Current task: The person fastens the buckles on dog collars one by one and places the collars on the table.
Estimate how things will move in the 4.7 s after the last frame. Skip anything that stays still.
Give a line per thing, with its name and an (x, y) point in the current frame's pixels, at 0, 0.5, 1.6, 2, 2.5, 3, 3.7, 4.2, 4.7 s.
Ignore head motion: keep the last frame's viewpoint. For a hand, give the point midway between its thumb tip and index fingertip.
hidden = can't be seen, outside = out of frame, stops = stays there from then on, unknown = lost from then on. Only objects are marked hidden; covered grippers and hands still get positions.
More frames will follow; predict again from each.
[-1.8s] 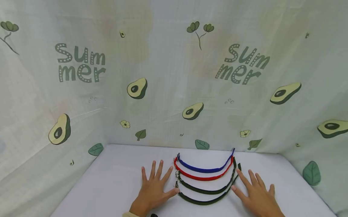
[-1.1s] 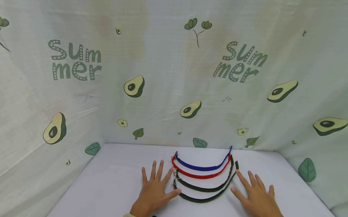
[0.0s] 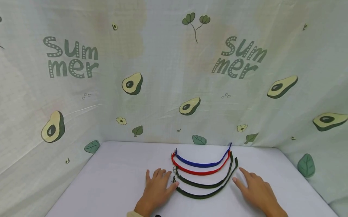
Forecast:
dark green camouflage dog collar: (207, 197) (207, 197) (207, 197) (209, 197) (210, 201) (207, 200) (206, 207) (207, 209) (209, 209)
left hand: (175, 181) (178, 183) (180, 189) (181, 190) (181, 191) (176, 184) (176, 180) (180, 173) (189, 169)
right hand: (240, 177) (239, 173) (235, 169) (237, 173) (240, 175) (238, 175) (233, 172) (229, 169) (226, 169)

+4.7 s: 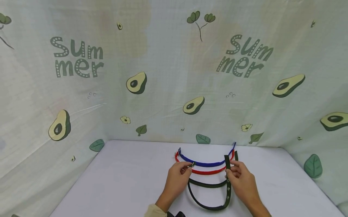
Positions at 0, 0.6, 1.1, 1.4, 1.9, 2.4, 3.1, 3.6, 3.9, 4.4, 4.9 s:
dark green camouflage dog collar: (213, 209) (212, 212) (208, 211) (205, 213) (200, 213) (198, 213) (203, 212) (207, 210) stops
left hand: (193, 169) (194, 167) (194, 167) (194, 165) (194, 164) (196, 164) (199, 166) (201, 169) (202, 171) stops
right hand: (230, 168) (224, 170) (222, 171) (222, 171) (220, 173) (217, 172) (210, 174) (210, 175) (209, 175) stops

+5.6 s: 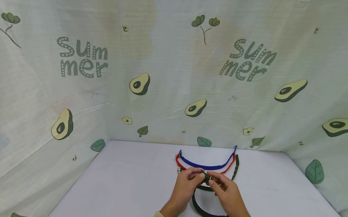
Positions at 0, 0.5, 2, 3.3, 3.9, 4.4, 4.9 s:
right hand: (210, 179) (208, 181) (215, 177) (220, 170) (220, 174) (216, 176) (216, 178)

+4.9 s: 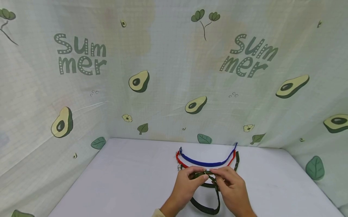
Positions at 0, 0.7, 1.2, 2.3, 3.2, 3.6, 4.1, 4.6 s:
left hand: (209, 175) (209, 174) (206, 172) (201, 167) (198, 165) (209, 177) (211, 178) (213, 177)

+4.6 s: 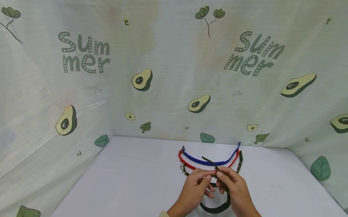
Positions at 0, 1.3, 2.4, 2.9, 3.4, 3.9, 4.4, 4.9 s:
dark green camouflage dog collar: (215, 210) (214, 208) (213, 205) (210, 204) (208, 202) (208, 201) (208, 205) (208, 209)
left hand: (217, 177) (212, 176) stops

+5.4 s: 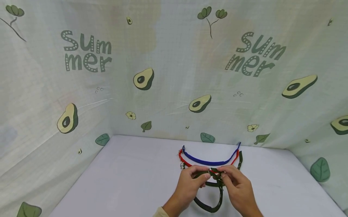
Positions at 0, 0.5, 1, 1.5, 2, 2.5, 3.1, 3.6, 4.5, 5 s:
dark green camouflage dog collar: (207, 208) (206, 207) (206, 207) (206, 208) (207, 209) (207, 207) (205, 209) (208, 213) (204, 211) (197, 206)
left hand: (212, 174) (211, 173) (210, 173) (210, 172) (211, 172) (209, 171) (208, 170) (208, 174) (205, 173) (196, 170)
right hand: (222, 173) (221, 175) (220, 176) (219, 176) (220, 174) (218, 175) (216, 175) (216, 176) (214, 176) (207, 183)

